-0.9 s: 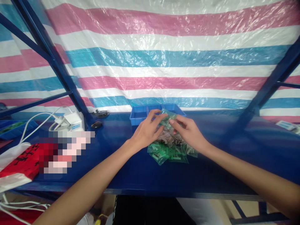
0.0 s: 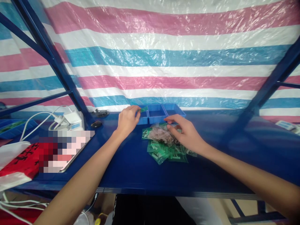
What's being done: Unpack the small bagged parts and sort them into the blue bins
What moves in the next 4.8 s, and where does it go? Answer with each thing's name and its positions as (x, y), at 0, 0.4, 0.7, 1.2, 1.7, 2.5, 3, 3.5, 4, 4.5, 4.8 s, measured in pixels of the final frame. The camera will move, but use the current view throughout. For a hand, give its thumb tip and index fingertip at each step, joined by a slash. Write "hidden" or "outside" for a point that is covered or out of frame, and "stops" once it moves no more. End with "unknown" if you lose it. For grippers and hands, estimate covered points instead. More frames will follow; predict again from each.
small green plastic bag: (142, 110) (141, 112) hidden hidden hidden hidden (139, 116) stops
small clear plastic bag: hidden hidden hidden hidden hidden (162, 130) (161, 130) (163, 123) (162, 127) stops
left hand: (139, 111)/(141, 110) (137, 112)/(140, 110) (139, 115)/(143, 114) (146, 119)/(148, 113) (149, 117)/(152, 116) (150, 118)/(152, 116) (159, 127)/(157, 126) (159, 117)/(160, 118) (163, 119)/(159, 127) stops
right hand: (169, 125)/(164, 122) (167, 131)/(161, 130) (165, 134)/(162, 137) (165, 133)/(162, 136) (174, 122)/(169, 114) (172, 121)/(165, 117) (167, 128)/(163, 130) (165, 126)/(165, 113) (166, 130)/(163, 131) stops

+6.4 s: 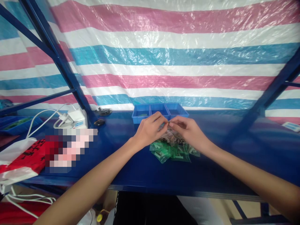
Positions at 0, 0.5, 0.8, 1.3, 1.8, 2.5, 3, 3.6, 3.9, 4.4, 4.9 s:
small clear plastic bag: (169, 125) (171, 122) (167, 118) (176, 105) (176, 108) (175, 113) stops
left hand: (167, 124)/(167, 122) (167, 124)/(170, 120) (165, 122)/(167, 114) (161, 121)/(162, 120) (158, 123)/(160, 123) (168, 133)/(165, 131) (161, 131)/(164, 130) (164, 140)/(166, 140) stops
right hand: (169, 123)/(170, 127) (173, 118)/(171, 124) (171, 121)/(171, 120) (182, 112)/(178, 107) (179, 118)/(176, 116) (169, 131)/(167, 134) (166, 140)/(171, 138) (171, 135)/(171, 134) (172, 132)/(171, 134) stops

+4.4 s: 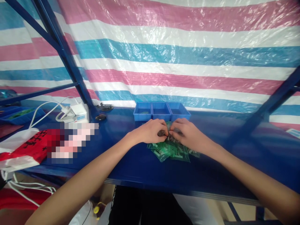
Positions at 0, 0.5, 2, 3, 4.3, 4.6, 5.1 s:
small clear bag of metal parts: (168, 133) (168, 133) (171, 127) (176, 127) stops
left hand: (166, 139)/(167, 138) (166, 138)/(165, 138) (170, 126)/(170, 123) (173, 127)/(177, 123) (172, 130)/(174, 127) (172, 130)/(174, 129) (169, 124)/(171, 122)
right hand: (172, 131)/(172, 135) (172, 130)/(172, 134) (170, 124)/(169, 129) (176, 126)/(171, 126) (175, 127)/(173, 124) (175, 129)/(172, 124) (173, 125)/(174, 127)

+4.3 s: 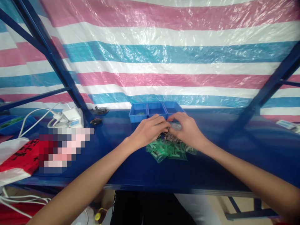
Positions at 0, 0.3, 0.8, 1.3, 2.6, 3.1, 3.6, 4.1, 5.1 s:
small clear bag of metal parts: (174, 126) (173, 127) (173, 126) (168, 126) (162, 126) (163, 127) (154, 128) (152, 129) (157, 130)
tiny metal part: hidden hidden hidden hidden hidden (166, 122) (159, 107) (153, 112) (153, 112)
left hand: (168, 129)/(169, 127) (168, 130)/(170, 128) (164, 123)/(166, 122) (164, 125)/(166, 124) (163, 126)/(163, 122) (166, 126)/(164, 124) (153, 122)/(152, 121) (152, 123)/(151, 125) (161, 135)/(159, 130)
right hand: (170, 127)/(168, 123) (170, 128)/(168, 123) (169, 124)/(169, 126) (169, 123)/(167, 125) (168, 125)/(168, 129) (167, 122)/(166, 127) (161, 108)/(159, 110) (159, 107)/(154, 108) (164, 131)/(162, 135)

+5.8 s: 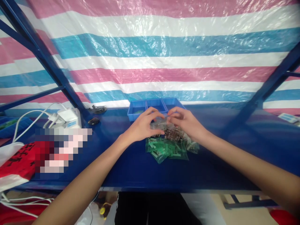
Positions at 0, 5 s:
right hand: (166, 119)/(169, 118) (188, 115)/(181, 114)

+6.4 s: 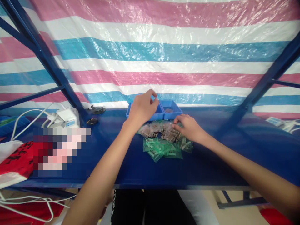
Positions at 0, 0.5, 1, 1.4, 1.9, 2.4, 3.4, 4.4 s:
small clear pinkish bag: (176, 126) (172, 114) (171, 114) (171, 115) (170, 115) (171, 114) (161, 124) (160, 118)
left hand: (157, 99)/(156, 99) (147, 115)/(149, 114) (145, 115)/(149, 114) (146, 115)/(149, 114) (146, 115)/(150, 114) (147, 116)/(150, 113) (159, 120)/(156, 123) (160, 118)/(161, 113)
right hand: (173, 125)/(175, 126) (173, 114)/(174, 116) (172, 116)/(175, 118) (172, 114)/(173, 116) (171, 113)/(173, 115) (172, 112)/(174, 114) (164, 122)/(163, 124) (164, 121)/(162, 119)

